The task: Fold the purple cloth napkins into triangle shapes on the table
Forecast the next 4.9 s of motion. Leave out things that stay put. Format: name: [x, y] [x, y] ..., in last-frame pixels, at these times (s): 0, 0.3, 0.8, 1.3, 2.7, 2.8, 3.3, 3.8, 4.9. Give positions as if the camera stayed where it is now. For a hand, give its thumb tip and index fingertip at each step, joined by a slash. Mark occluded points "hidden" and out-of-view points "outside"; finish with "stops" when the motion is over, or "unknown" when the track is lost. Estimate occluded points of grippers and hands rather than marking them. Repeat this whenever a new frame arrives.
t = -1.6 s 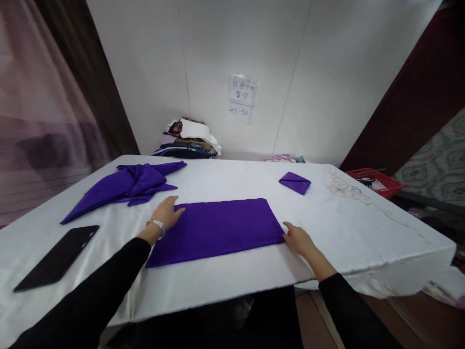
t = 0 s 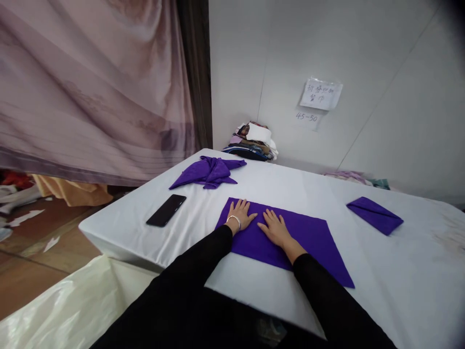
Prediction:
left hand: [257, 213]/[250, 203] [257, 213]/[250, 203] [230, 195]/[222, 189] [254, 214]/[249, 204] [219, 224]/[213, 211] [230, 226]/[224, 211] [227, 226]/[226, 214] [260, 215]/[258, 204] [263, 234]/[259, 218]
right hand: [259, 223]/[262, 212] [308, 224]/[311, 216] [313, 226]/[315, 219] [293, 219]/[303, 212] [324, 254]/[331, 242] [305, 247]/[312, 235] [320, 256]/[322, 243] [263, 222]/[266, 209] [301, 221]/[308, 215]

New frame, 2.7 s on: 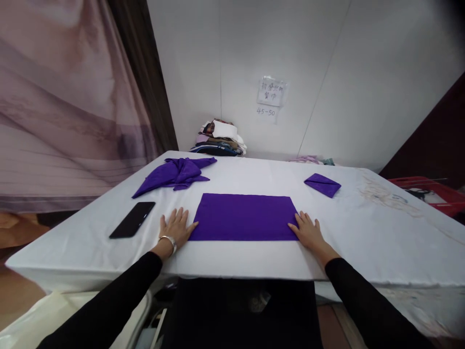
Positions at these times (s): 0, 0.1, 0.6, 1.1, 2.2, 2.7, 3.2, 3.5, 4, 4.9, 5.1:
left hand: [196, 222]/[188, 211] [206, 220]/[199, 209] [204, 221]/[201, 211] [234, 204]/[232, 195] [239, 220]/[234, 208] [235, 218]/[231, 206] [200, 221]/[191, 210] [234, 231]/[230, 217] [230, 207]/[225, 198] [220, 197]/[212, 191] [254, 208]/[249, 197]
right hand: [290, 223]/[294, 213] [275, 221]/[280, 210] [287, 226]/[288, 215] [237, 209]/[239, 198] [270, 202]/[275, 196] [272, 224]/[274, 212] [278, 226]/[281, 214] [241, 237]/[242, 222] [260, 216]/[262, 205] [277, 202]/[281, 195] [278, 202]/[282, 195]

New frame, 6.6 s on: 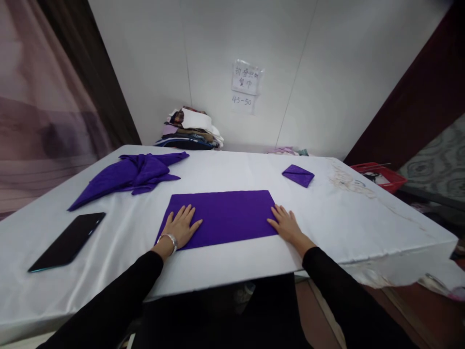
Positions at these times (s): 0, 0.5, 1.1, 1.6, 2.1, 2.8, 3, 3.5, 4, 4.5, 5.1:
purple cloth napkin: [224, 216] [224, 216] [227, 216] [247, 214] [253, 212] stops
left hand: [200, 221]/[194, 208] [174, 223]/[164, 212] [170, 228]/[159, 220] [244, 193]/[240, 175] [243, 214]/[241, 203] [243, 223]/[241, 212] [244, 225]/[241, 213] [244, 226]/[241, 215] [246, 228]/[242, 216] [243, 241]/[244, 228] [248, 222]/[247, 212]
right hand: [269, 220]/[271, 208] [235, 224]/[236, 208] [236, 225]/[235, 213] [255, 202]/[248, 201] [273, 194]/[256, 197] [271, 207]/[267, 201] [275, 208]/[271, 201] [276, 204]/[278, 198] [288, 213]/[288, 204] [286, 225]/[283, 214] [271, 244]/[268, 227]

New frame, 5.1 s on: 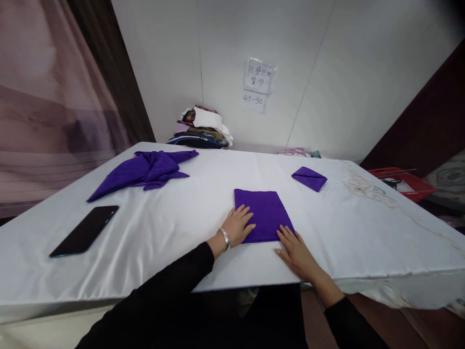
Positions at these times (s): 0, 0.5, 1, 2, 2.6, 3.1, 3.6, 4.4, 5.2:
left hand: [255, 225]/[253, 214] [249, 205]/[242, 195] [254, 250]/[252, 227] [258, 273]/[255, 237] [255, 268]/[254, 236] [240, 203]/[243, 196] [243, 203]/[242, 195] [243, 239]/[243, 239] [241, 241]/[241, 242]
right hand: [277, 249]/[275, 231] [277, 250]/[275, 231] [265, 225]/[261, 209] [215, 190]/[218, 182] [236, 180]/[237, 176] [229, 241]/[231, 218] [231, 265]/[231, 234] [298, 234]/[293, 229] [297, 237]/[290, 232]

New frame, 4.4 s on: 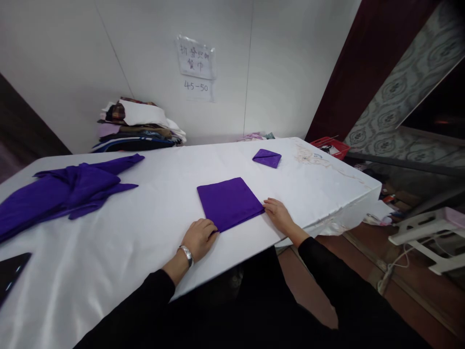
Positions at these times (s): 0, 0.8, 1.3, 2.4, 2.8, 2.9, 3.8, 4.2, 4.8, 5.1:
purple cloth napkin: [229, 203] [228, 203] [229, 203] [210, 210] [205, 220] [201, 224] [203, 225] stops
left hand: [217, 232]/[218, 232] [216, 234]/[216, 235] [212, 233]/[216, 237] [194, 239]/[204, 225] [182, 246]/[195, 237] [174, 250]/[190, 239] [187, 218]/[180, 209] [187, 218]/[180, 208] [163, 217]/[155, 209] [165, 214]/[161, 215]
right hand: [266, 209]/[261, 207] [265, 212]/[260, 210] [265, 213]/[258, 210] [214, 239]/[211, 240] [202, 243]/[196, 239] [196, 233]/[191, 226] [194, 202]/[196, 192] [209, 188]/[213, 183] [233, 200]/[230, 196] [216, 192]/[212, 188]

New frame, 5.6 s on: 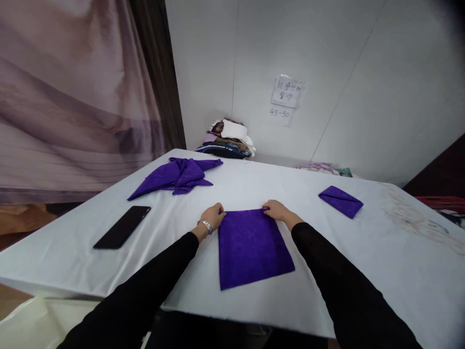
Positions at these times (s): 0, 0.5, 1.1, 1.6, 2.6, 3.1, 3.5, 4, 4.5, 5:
purple cloth napkin: [252, 245] [254, 235] [258, 239] [258, 237] [253, 233] [249, 228] stops
left hand: [224, 212]/[223, 213] [251, 217]/[251, 211] [250, 268]/[255, 260] [252, 257]/[255, 258] [228, 241]/[230, 229] [216, 241]/[220, 227] [217, 239]/[221, 229] stops
right hand: [265, 212]/[261, 209] [281, 218]/[279, 216] [293, 232]/[288, 224] [278, 276]/[271, 254] [261, 220]/[260, 219] [257, 215]/[257, 203] stops

